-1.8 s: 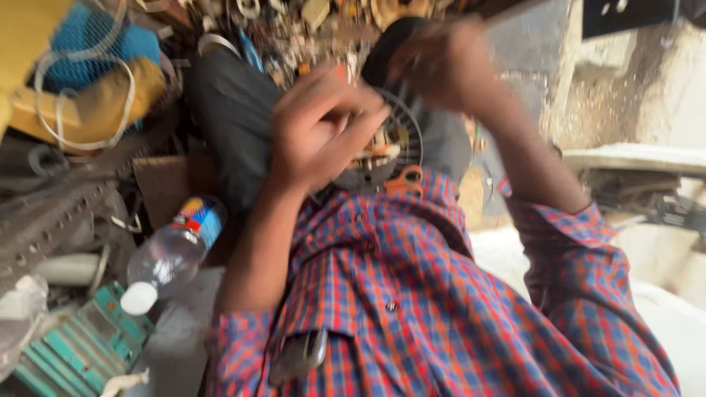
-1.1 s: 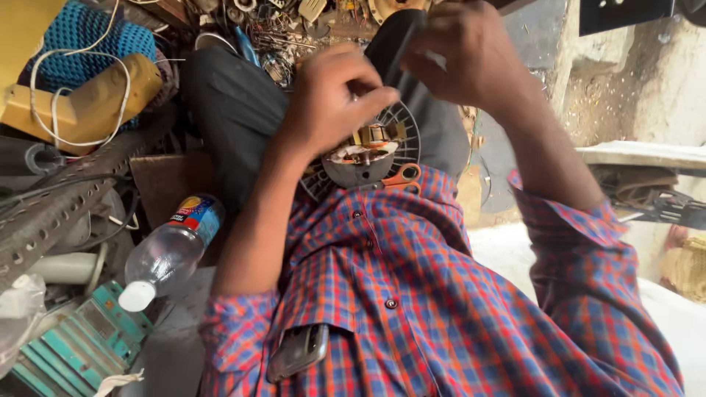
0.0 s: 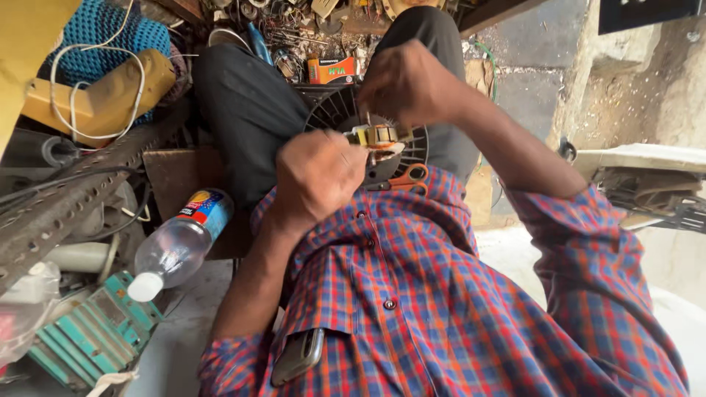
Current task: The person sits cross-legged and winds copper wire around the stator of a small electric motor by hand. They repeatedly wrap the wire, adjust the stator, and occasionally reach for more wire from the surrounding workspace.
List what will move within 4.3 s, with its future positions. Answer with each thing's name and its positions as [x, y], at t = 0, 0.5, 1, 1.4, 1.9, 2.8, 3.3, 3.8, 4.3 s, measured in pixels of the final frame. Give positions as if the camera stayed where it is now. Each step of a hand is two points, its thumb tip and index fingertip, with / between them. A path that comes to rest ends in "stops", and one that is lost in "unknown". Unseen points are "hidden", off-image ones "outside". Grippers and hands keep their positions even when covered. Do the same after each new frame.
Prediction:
electric motor stator with round fan grille: [373, 143] [367, 143] [359, 156] [371, 148] [354, 142] [369, 149] [367, 144] [367, 154] [355, 154]
left hand: [368, 165]/[365, 161] [361, 147]/[358, 143] [388, 114]/[376, 107] [353, 143]/[346, 146] [370, 170]/[363, 160] [366, 119]/[355, 123] [365, 171]/[358, 168] [393, 120]/[387, 111] [391, 108]/[379, 101]
right hand: [381, 119]/[377, 114] [392, 189]/[383, 184] [408, 166]/[400, 161] [377, 108]/[371, 101] [388, 165]/[378, 159] [389, 78]/[389, 78] [380, 122]/[371, 122] [415, 210]/[394, 197] [403, 118]/[402, 117]

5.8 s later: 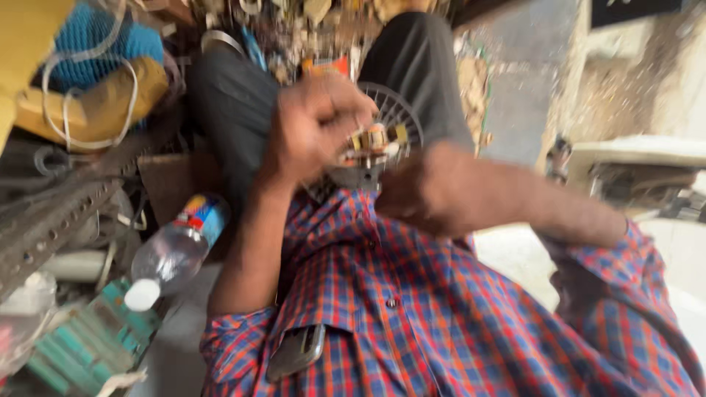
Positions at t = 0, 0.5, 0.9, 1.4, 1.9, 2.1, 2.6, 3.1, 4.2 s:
electric motor stator with round fan grille: [366, 147] [353, 156] [374, 137] [354, 134] [355, 146] [358, 143] [362, 149] [353, 149] [370, 145]
left hand: [380, 137]/[374, 131] [379, 117]/[367, 109] [356, 145]/[348, 148] [378, 161]/[375, 152] [367, 103]/[362, 99] [363, 161]/[362, 159] [374, 122]/[368, 112] [386, 108]/[372, 99] [358, 131]/[347, 131]
right hand: [406, 199]/[391, 190] [409, 132]/[404, 132] [381, 87]/[381, 79] [389, 152]/[381, 151] [399, 182]/[394, 176] [388, 133]/[376, 126] [388, 189]/[385, 185] [397, 120]/[394, 115] [385, 80]/[377, 77]

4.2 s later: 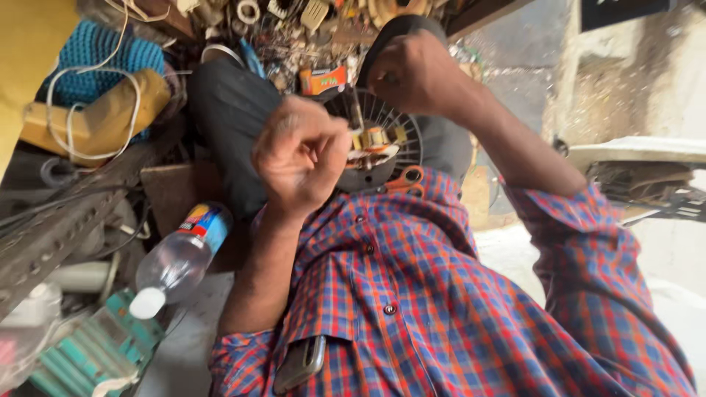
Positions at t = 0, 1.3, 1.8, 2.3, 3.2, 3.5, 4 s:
electric motor stator with round fan grille: [370, 148] [371, 140] [350, 141] [361, 151] [366, 139] [358, 152] [358, 149]
left hand: [358, 135]/[347, 134] [344, 145]/[340, 146] [363, 157]/[354, 137] [366, 114]/[359, 107] [355, 160]/[353, 158] [385, 105]/[377, 97] [362, 98]/[350, 98]
right hand: [383, 85]/[375, 82] [373, 97]/[371, 90] [388, 159]/[379, 155] [402, 185]/[396, 180] [376, 109]/[371, 104] [405, 143]/[400, 143] [391, 69]/[388, 66]

